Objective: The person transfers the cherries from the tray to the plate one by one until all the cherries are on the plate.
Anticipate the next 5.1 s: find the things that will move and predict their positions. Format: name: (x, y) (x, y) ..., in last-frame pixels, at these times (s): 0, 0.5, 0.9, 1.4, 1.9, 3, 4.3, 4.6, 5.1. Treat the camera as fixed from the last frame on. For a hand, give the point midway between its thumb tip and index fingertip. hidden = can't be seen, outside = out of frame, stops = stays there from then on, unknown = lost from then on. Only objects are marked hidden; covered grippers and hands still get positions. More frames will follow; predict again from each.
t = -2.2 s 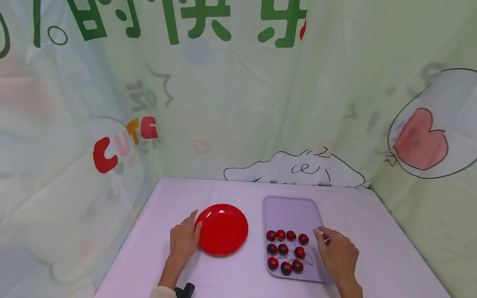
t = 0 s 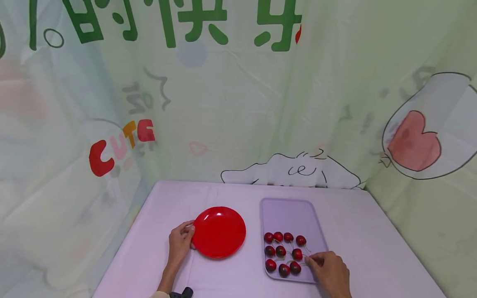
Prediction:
right hand: (319, 260) (320, 259) (321, 258) (321, 257) (323, 257) (324, 255) (323, 252) stops

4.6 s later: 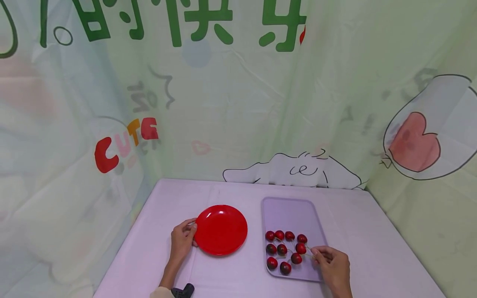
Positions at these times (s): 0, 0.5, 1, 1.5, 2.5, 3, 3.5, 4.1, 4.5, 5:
pair of red cherries: (299, 253) (298, 253) (297, 250) (297, 249) (293, 248) (289, 245) (285, 242) (278, 241) (275, 241) (268, 239)
right hand: (324, 249) (323, 248) (323, 246) (322, 245) (317, 242) (313, 239) (308, 236) (302, 234) (298, 234) (292, 232)

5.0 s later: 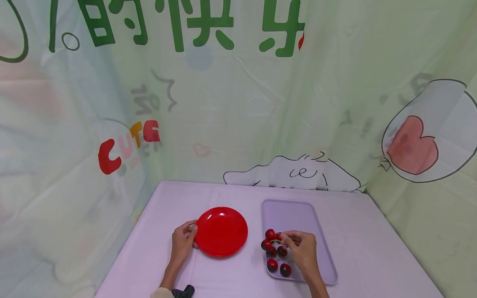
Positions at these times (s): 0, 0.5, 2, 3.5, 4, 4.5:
pair of red cherries: (268, 240) (262, 239) (238, 233) (214, 228) (207, 229) (207, 232)
right hand: (292, 233) (285, 233) (261, 226) (237, 222) (231, 222) (230, 224)

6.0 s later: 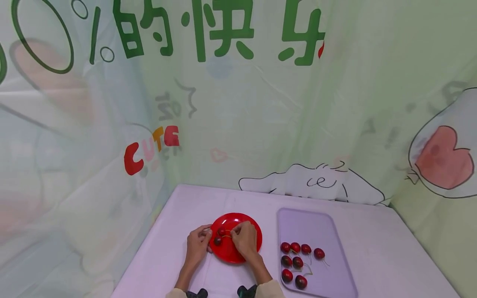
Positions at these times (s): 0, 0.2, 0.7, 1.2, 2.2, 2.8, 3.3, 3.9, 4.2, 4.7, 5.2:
right hand: (242, 229) (242, 230) (248, 226) (260, 222) (296, 224) (318, 243) (321, 260) (321, 268) stops

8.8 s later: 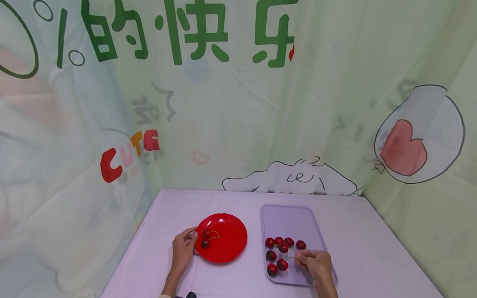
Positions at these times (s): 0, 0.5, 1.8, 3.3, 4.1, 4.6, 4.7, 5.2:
pair of red cherries: (283, 257) (282, 254) (277, 250) (259, 244) (249, 244) (246, 244) (245, 243) (240, 243)
right hand: (306, 252) (304, 251) (299, 246) (282, 240) (272, 239) (269, 239) (268, 238) (264, 237)

